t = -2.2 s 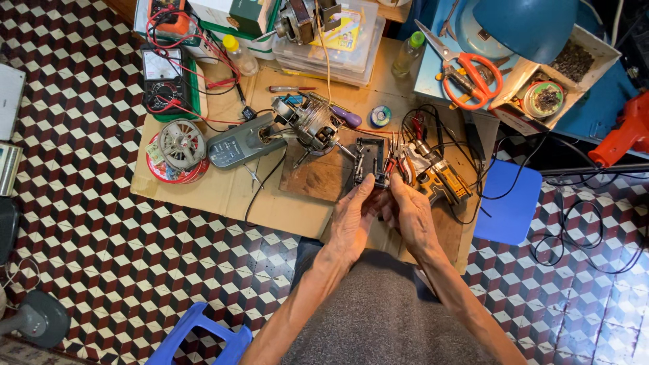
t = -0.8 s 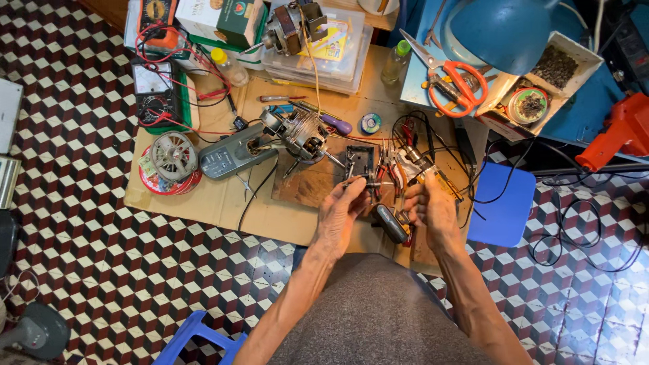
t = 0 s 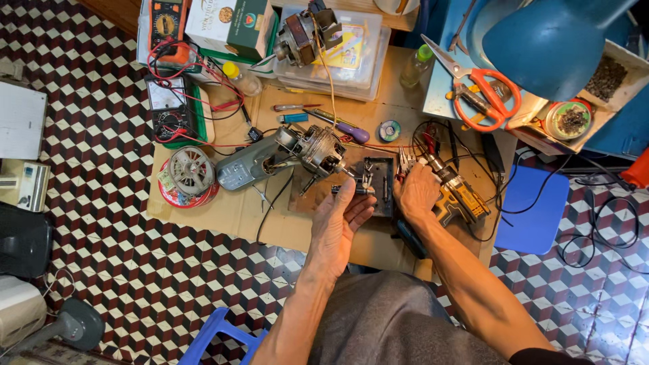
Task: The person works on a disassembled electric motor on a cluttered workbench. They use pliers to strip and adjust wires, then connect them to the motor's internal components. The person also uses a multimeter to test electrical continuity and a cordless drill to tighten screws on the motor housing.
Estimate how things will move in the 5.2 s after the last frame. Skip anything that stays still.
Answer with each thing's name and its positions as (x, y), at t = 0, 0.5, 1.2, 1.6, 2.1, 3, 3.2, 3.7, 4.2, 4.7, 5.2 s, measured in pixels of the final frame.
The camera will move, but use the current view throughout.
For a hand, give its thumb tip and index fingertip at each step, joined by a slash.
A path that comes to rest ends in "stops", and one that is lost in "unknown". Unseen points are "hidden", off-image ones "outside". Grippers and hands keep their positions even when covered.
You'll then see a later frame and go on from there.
red-handled long-nose pliers: (403, 169) (457, 183) (423, 214) (429, 217) (435, 220) (438, 220) (436, 221) (429, 228) (422, 210) (427, 200) (428, 201)
small black plastic gear shaft: (350, 190) (365, 180) (392, 186) (396, 188) (399, 197) (408, 194) (409, 197) (420, 189) (414, 169) (418, 161) (420, 161)
flat metal link arm: (367, 188) (381, 179) (403, 177) (404, 175) (412, 178) (418, 173) (417, 172) hidden hidden hidden hidden
left hand: (347, 185)/(356, 187) (364, 179)/(367, 180) (391, 186)/(390, 180) (394, 187)/(396, 182) (417, 206)/(409, 192) (425, 203)/(418, 193) (426, 207)/(418, 196) (433, 204)/(428, 177) (419, 181)/(423, 170) (419, 170)/(425, 172) (427, 174)/(435, 157)
right hand: (396, 180)/(414, 171) (445, 198)/(434, 189) (418, 228)/(425, 204) (420, 229)/(425, 205) (428, 234)/(427, 226) (433, 235)/(433, 226) (431, 235)/(433, 226) (425, 232)/(418, 238) (408, 213)/(406, 215) (418, 200)/(424, 198) (416, 202)/(429, 195)

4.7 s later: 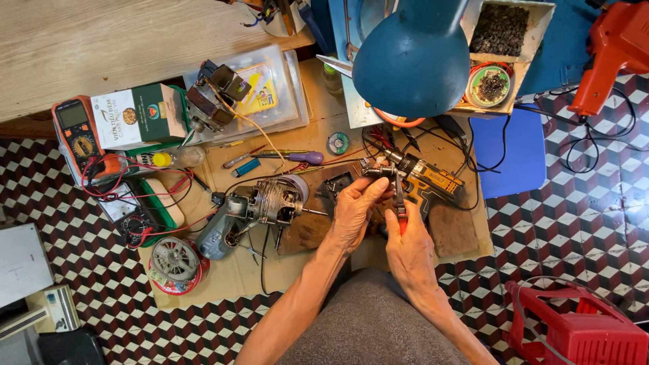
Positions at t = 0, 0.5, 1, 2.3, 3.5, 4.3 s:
red-handled long-nose pliers: (401, 207) (402, 207) (402, 207) (382, 222) (335, 314) (337, 323)
small black plastic gear shaft: (377, 172) (376, 177) (377, 178) (361, 201) (297, 302) (300, 303)
left hand: (381, 183)/(389, 178) (387, 190)/(391, 165) (388, 193)/(389, 166) (354, 205)/(361, 193) (275, 314)/(303, 292) (302, 320)/(303, 292)
right hand: (391, 213)/(399, 203) (391, 214)/(402, 199) (389, 214)/(398, 200) (383, 236)/(373, 236) (327, 326)/(333, 323) (330, 342)/(334, 329)

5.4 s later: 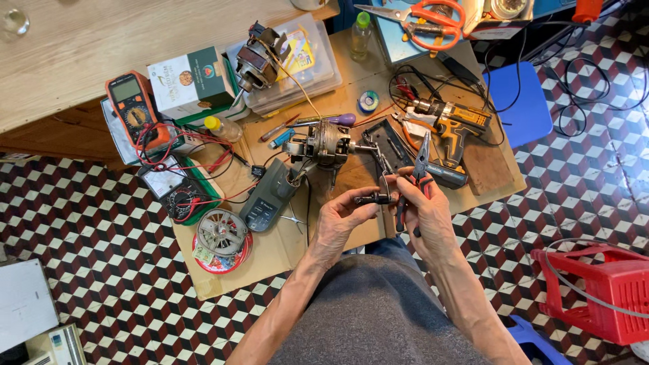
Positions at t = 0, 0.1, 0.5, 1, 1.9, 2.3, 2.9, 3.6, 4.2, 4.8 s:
red-handled long-nose pliers: (418, 174) (415, 172) (409, 172) (415, 177) (399, 203) (391, 211) (391, 215) (399, 216) stops
small black plastic gear shaft: (372, 199) (370, 197) (371, 190) (369, 184) (356, 183) (355, 193) (356, 191) (367, 191) (366, 208) (372, 196)
flat metal link arm: (383, 178) (382, 179) (379, 167) (390, 182) (356, 173) hidden hidden hidden hidden hidden
left hand: (371, 208)/(376, 192) (366, 201)/(373, 190) (356, 192)/(371, 193) (357, 190)/(365, 188) (359, 193)/(356, 181) (365, 200)/(360, 185) (365, 196)/(360, 188) (373, 198)/(373, 200) (369, 198)/(377, 205) (376, 200)/(377, 205)
right hand: (404, 180)/(402, 171) (402, 180)/(400, 170) (396, 180)/(397, 171) (395, 188)/(399, 175) (396, 217)/(401, 213) (387, 221)/(391, 208) (383, 225)/(391, 214) (391, 227)/(395, 224) (390, 228)/(393, 221) (392, 231)/(396, 227)

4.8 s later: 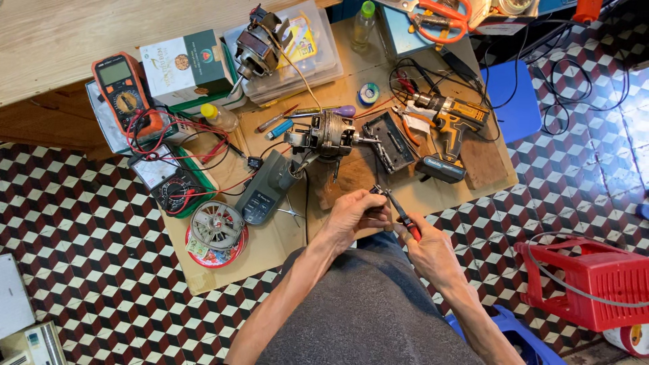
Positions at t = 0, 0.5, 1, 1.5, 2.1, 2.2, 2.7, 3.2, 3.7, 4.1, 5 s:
red-handled long-nose pliers: (405, 218) (400, 216) (398, 218) (390, 219) (387, 216) (387, 213) (441, 170) (436, 131) (440, 110) (458, 90) (451, 94)
small black plastic gear shaft: (376, 194) (371, 197) (371, 192) (377, 185) (377, 180) (374, 177) (394, 139) (404, 109) (411, 113) (409, 114) (387, 132)
flat metal link arm: hidden hidden hidden hidden hidden (364, 161) (412, 136) (401, 92) (401, 82) (401, 90) (405, 112)
left hand: (381, 197)/(381, 202) (382, 201)/(374, 194) (381, 198)/(377, 195) (392, 193)/(377, 187) (394, 187)/(377, 183) (387, 179)/(376, 167) (408, 146)/(401, 131) (415, 106)/(403, 106) (417, 112)/(406, 104) (414, 117)/(404, 112) (395, 131)/(389, 132)
right hand: (397, 228)/(399, 224) (394, 225)/(396, 220) (390, 226)/(392, 224) (384, 221)/(382, 231) (383, 218)/(377, 228) (386, 217)/(377, 225) (431, 179)/(428, 184) (437, 142)/(432, 131) (442, 120)/(438, 106) (455, 106)/(451, 99) (449, 111)/(447, 108)

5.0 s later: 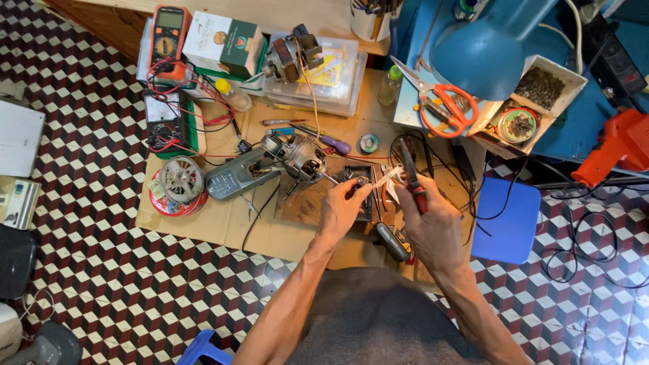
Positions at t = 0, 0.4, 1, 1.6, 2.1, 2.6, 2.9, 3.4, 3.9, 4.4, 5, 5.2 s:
red-handled long-nose pliers: (414, 184) (385, 217) (385, 212) (384, 218) (529, 191) (395, 220) (394, 216) (396, 220) (392, 231) (367, 203) stops
small black plastic gear shaft: (357, 186) (355, 181) (356, 187) (355, 197) (305, 235) (326, 207) (327, 199) (331, 207) stops
flat metal link arm: (386, 178) (366, 175) (363, 181) (365, 191) (513, 158) (372, 206) (373, 199) (370, 203) (363, 219) (333, 213) (295, 170) (258, 144)
left hand: (367, 189)/(365, 187) (346, 184)/(353, 182) (353, 193)/(360, 185) (364, 199)/(363, 193) (305, 224)/(311, 229) (332, 206)/(326, 197) (331, 201)/(323, 189) (362, 214)/(358, 207) (360, 226)/(362, 220) (327, 223)/(331, 217) (290, 182)/(295, 171) (255, 154)/(257, 143)
right hand: (401, 196)/(407, 193) (378, 228)/(383, 234) (380, 223)/(379, 206) (376, 227)/(379, 219) (508, 194)/(508, 200) (387, 226)/(395, 226) (385, 223)/(388, 229) (387, 227)/(389, 222) (386, 241)/(386, 231) (368, 214)/(372, 196) (314, 172)/(311, 173) (277, 123)/(289, 95)

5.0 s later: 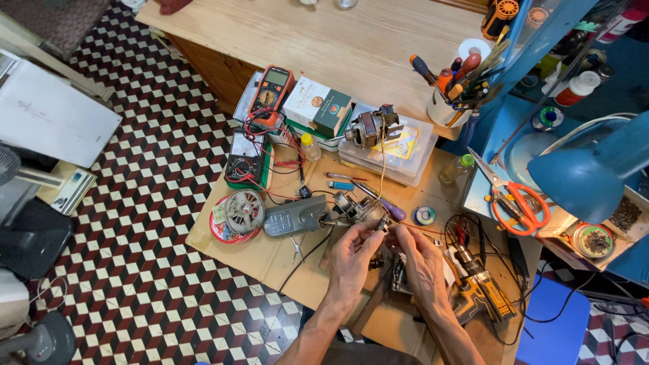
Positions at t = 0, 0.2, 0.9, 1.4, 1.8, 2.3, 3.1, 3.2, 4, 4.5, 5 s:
flat metal link arm: (382, 223) (353, 189) (326, 175) (345, 173) (408, 206) (486, 295) (494, 318) (494, 335) (514, 316) (498, 305) (492, 308)
fan motor with a beige cord: (374, 129) (374, 129) (389, 120) (515, 74) (519, 263) (502, 321) (524, 335) (531, 335) (536, 318) (540, 310) (530, 308)
left hand: (377, 234)/(379, 223) (351, 199)/(349, 187) (318, 182)/(322, 174) (336, 182)/(341, 172) (391, 212)/(398, 203) (473, 298)/(478, 289) (485, 323)/(487, 315) (487, 340)/(487, 330) (506, 319)/(501, 308) (489, 303)/(487, 304) (493, 314)/(491, 302)
right hand: (403, 231)/(392, 228) (376, 175)/(393, 152) (396, 134)/(393, 102) (471, 103)/(544, 61) (552, 287)/(535, 260) (538, 345)/(517, 323) (552, 343)/(552, 324) (552, 338)/(553, 322) (519, 325)/(568, 324) (520, 322)/(573, 313) (511, 315)/(561, 310)

